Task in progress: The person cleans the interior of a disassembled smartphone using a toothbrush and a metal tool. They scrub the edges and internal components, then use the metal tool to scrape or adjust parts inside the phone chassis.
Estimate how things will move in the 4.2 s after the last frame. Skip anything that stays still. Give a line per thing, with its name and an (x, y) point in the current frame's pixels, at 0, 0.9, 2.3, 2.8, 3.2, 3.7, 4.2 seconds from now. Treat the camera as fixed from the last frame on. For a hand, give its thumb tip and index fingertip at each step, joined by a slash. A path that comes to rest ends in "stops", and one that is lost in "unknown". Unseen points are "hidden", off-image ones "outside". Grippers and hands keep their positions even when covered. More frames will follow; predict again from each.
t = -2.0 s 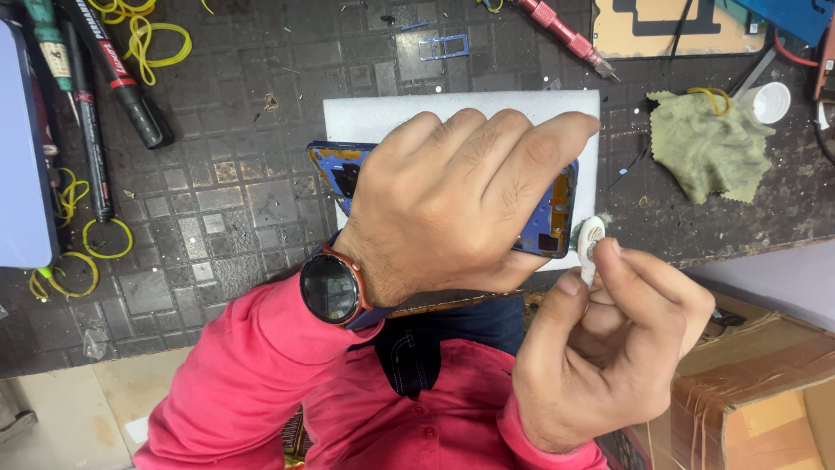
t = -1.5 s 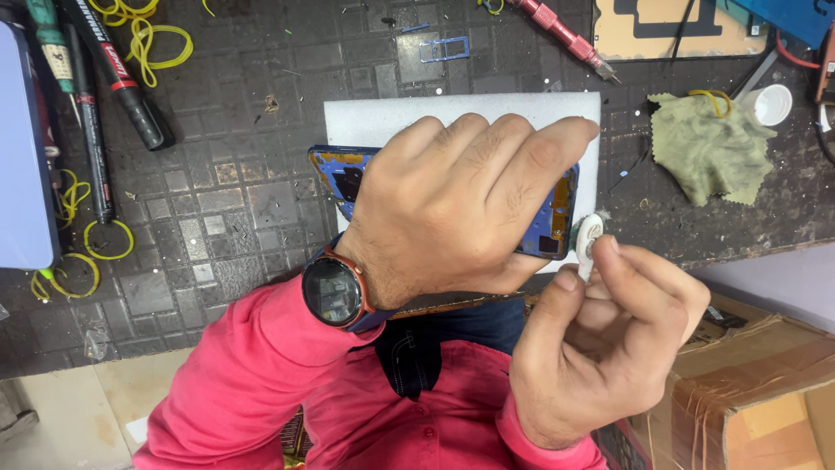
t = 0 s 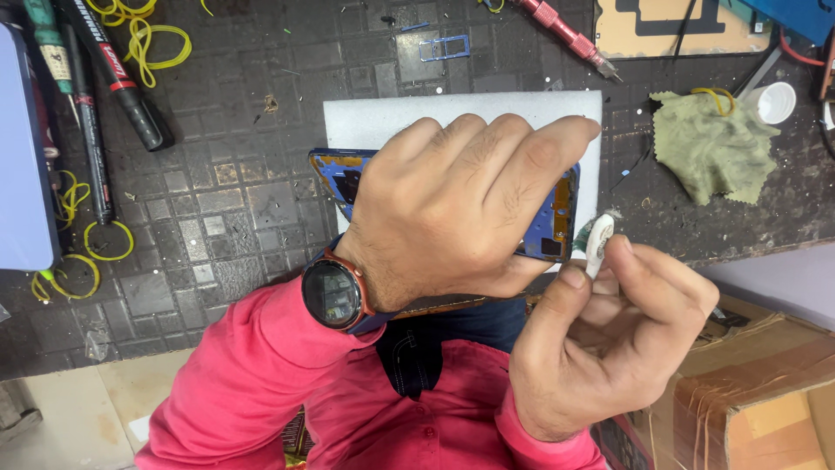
white and orange toothbrush: (587, 281) (586, 282) (587, 287) (587, 319) (615, 305) (585, 307) (656, 253)
left hand: (590, 262)/(565, 117) (591, 259)/(563, 120) (584, 262)/(566, 122) (563, 237)/(570, 121) (570, 233)/(569, 142) (592, 252)/(621, 89) (531, 252)/(590, 110)
right hand: (581, 266)/(622, 254) (582, 265)/(620, 252) (577, 281)/(604, 260) (586, 288)/(602, 280) (612, 283)/(636, 289) (566, 294)/(577, 300) (647, 246)/(675, 238)

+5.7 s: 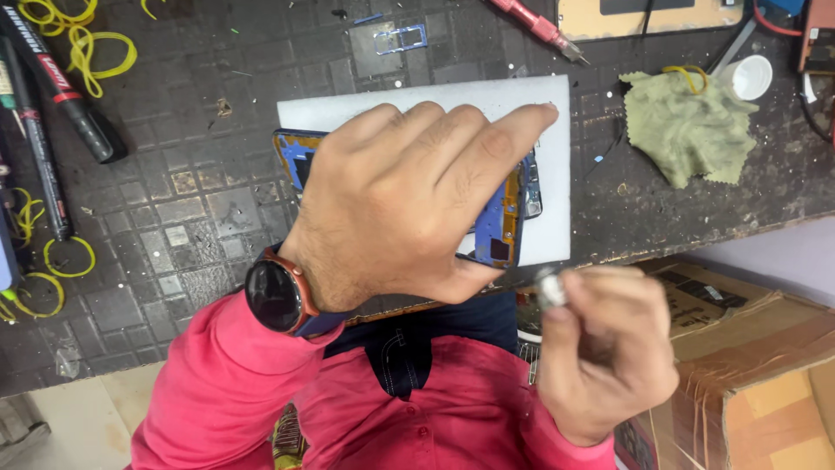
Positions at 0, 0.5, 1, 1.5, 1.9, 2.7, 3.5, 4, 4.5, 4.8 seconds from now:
white and orange toothbrush: (558, 300) (529, 282) (543, 270) (522, 292) (524, 279) (524, 280) (518, 282) stops
left hand: (512, 235)/(535, 105) (503, 237)/(534, 120) (516, 235)/(539, 118) (555, 246)/(531, 102) (533, 228)/(535, 103) (539, 217)/(532, 101) (533, 209)/(526, 106) (540, 213)/(531, 104) (550, 222)/(527, 113) (539, 214)/(527, 111)
right hand: (554, 284)/(577, 275) (526, 271)/(539, 272) (535, 258)/(562, 247) (523, 258)/(573, 241) (524, 248)/(591, 235) (522, 255)/(588, 247) (518, 253)/(583, 247) (519, 259)/(581, 247) (518, 257)/(577, 253) (520, 258)/(575, 255)

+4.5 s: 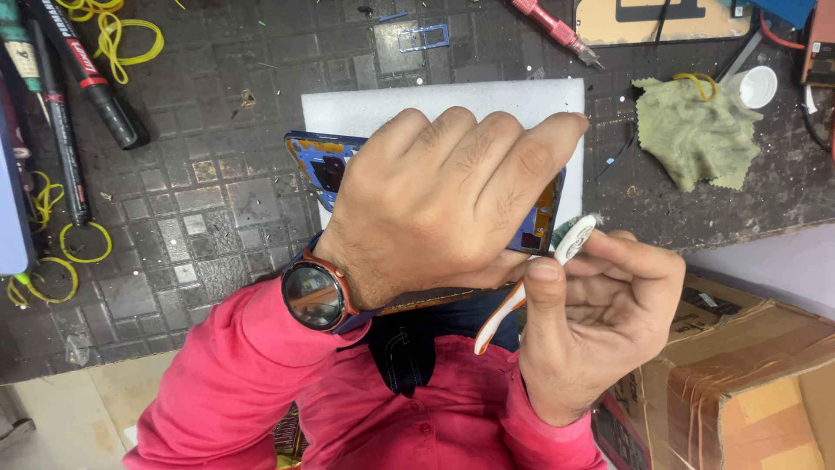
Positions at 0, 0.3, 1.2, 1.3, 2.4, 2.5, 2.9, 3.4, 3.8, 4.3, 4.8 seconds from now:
blue phone mid-frame: (427, 192) (427, 192) (425, 195) (428, 194) (432, 195) (430, 192) (427, 194) (425, 193) (426, 200) (425, 194) (346, 105)
white and orange toothbrush: (532, 281) (533, 280) (540, 289) (541, 290) (540, 284) (537, 279) (535, 282) (533, 284) (530, 287) (778, 120) outside
left hand: (575, 220)/(558, 109) (565, 212)/(558, 107) (556, 219)/(559, 106) (549, 207)/(559, 109) (547, 200)/(555, 119) (550, 198)/(558, 116) (554, 209)/(562, 113) (568, 235)/(561, 113) (581, 251)/(568, 115) (517, 207)/(559, 113) (464, 159)/outside
right hand: (535, 255)/(594, 252) (537, 256)/(593, 254) (542, 261)/(587, 258) (541, 257)/(588, 258) (543, 255)/(605, 248) (545, 256)/(605, 246) (539, 254)/(590, 252) (537, 256)/(583, 249) (533, 257)/(574, 241) (754, 138)/(757, 115) (727, 21)/outside

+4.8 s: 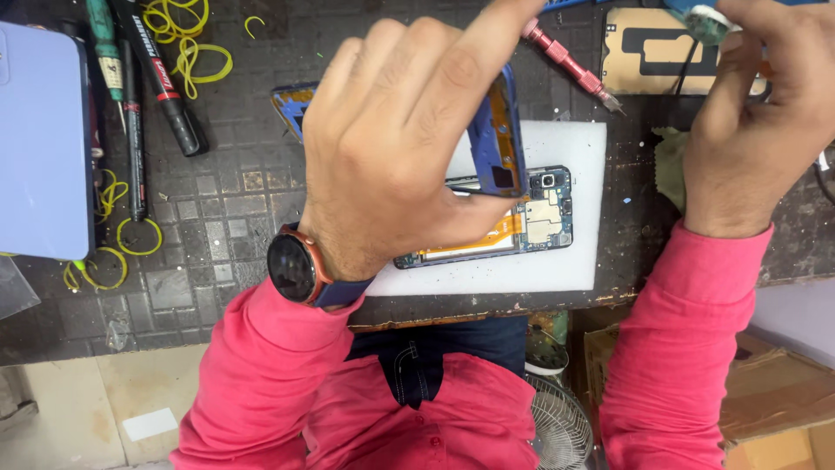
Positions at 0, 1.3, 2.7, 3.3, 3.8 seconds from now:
blue phone mid-frame: (404, 128) (366, 55) (390, 15) stops
white and orange toothbrush: (731, 37) (756, 46) (810, 32) (797, 81) outside
opened smartphone with exposed battery and orange flex cable: (480, 218) (480, 218) (480, 218) (488, 212) (502, 196)
left hand: (499, 182)/(506, 15) (477, 79)/outside unknown
right hand: (747, 74)/(724, 44) (752, 61)/(741, 40) (802, 43)/(784, 28) (796, 35)/(795, 26) (833, 40)/(832, 26)

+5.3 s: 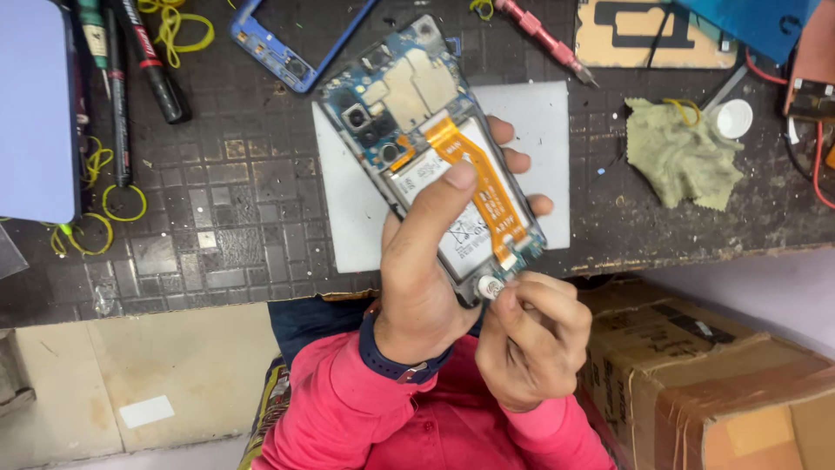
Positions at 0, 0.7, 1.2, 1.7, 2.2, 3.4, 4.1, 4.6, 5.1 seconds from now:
white and orange toothbrush: (502, 303) (495, 316) (527, 341) (491, 324) (487, 332) (505, 353) (546, 366) (615, 290) (646, 182)
opened smartphone with exposed battery and orange flex cable: (433, 162) (399, 160) (390, 168) (392, 169) (394, 167) (415, 174) (438, 190) (481, 219) (452, 227)
left hand: (449, 175)/(482, 125) (421, 166)/(459, 125) (399, 164)/(435, 114) (413, 179)/(446, 122) (399, 187)/(456, 136) (396, 179)/(478, 144) (408, 186)/(469, 120) (441, 181)/(511, 149) (419, 192)/(484, 158)
right hand: (501, 291)/(503, 295) (496, 303)/(501, 307) (522, 321)/(534, 325) (494, 304)/(499, 316) (494, 312)/(506, 324) (504, 338)/(514, 346) (531, 352)/(573, 369) (599, 292)/(643, 290) (639, 181)/(640, 144)

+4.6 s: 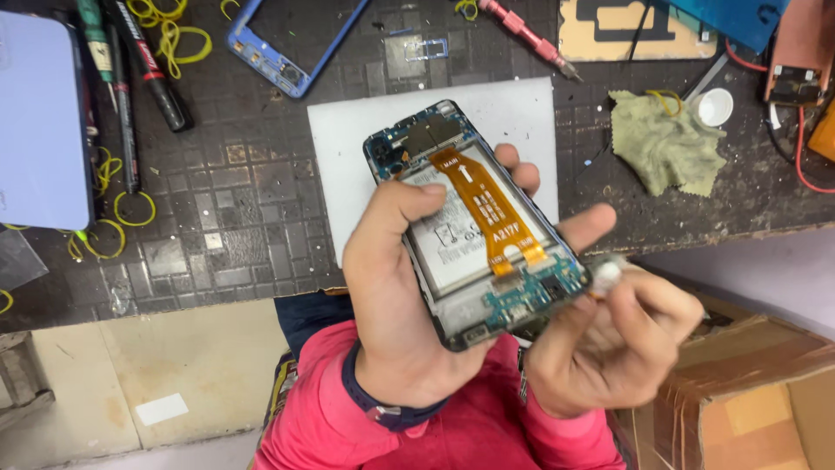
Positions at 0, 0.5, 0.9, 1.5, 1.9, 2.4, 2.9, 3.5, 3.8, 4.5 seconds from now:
white and orange toothbrush: (608, 287) (637, 179) (638, 167) stops
opened smartphone with exposed battery and orange flex cable: (472, 222) (445, 230) (445, 258) (506, 238) (455, 253) (467, 217) (455, 177) (446, 187) stops
left hand: (426, 190)/(493, 157) (406, 201)/(468, 166) (424, 223)/(487, 209) (468, 312)/(445, 264) (481, 274)/(473, 242) (496, 267)/(520, 266) (489, 235)/(496, 216) (461, 277)/(505, 227) (187, 214)/(50, 161) (74, 201)/outside
right hand: (588, 291)/(629, 288) (627, 180)/(624, 145) (511, 307)/(514, 282) (515, 255)/(540, 240) (479, 303)/(469, 275) (541, 231)/(577, 184) (525, 244)/(538, 218) (521, 241)/(535, 223) (525, 240)/(537, 221) (536, 235)/(544, 222)

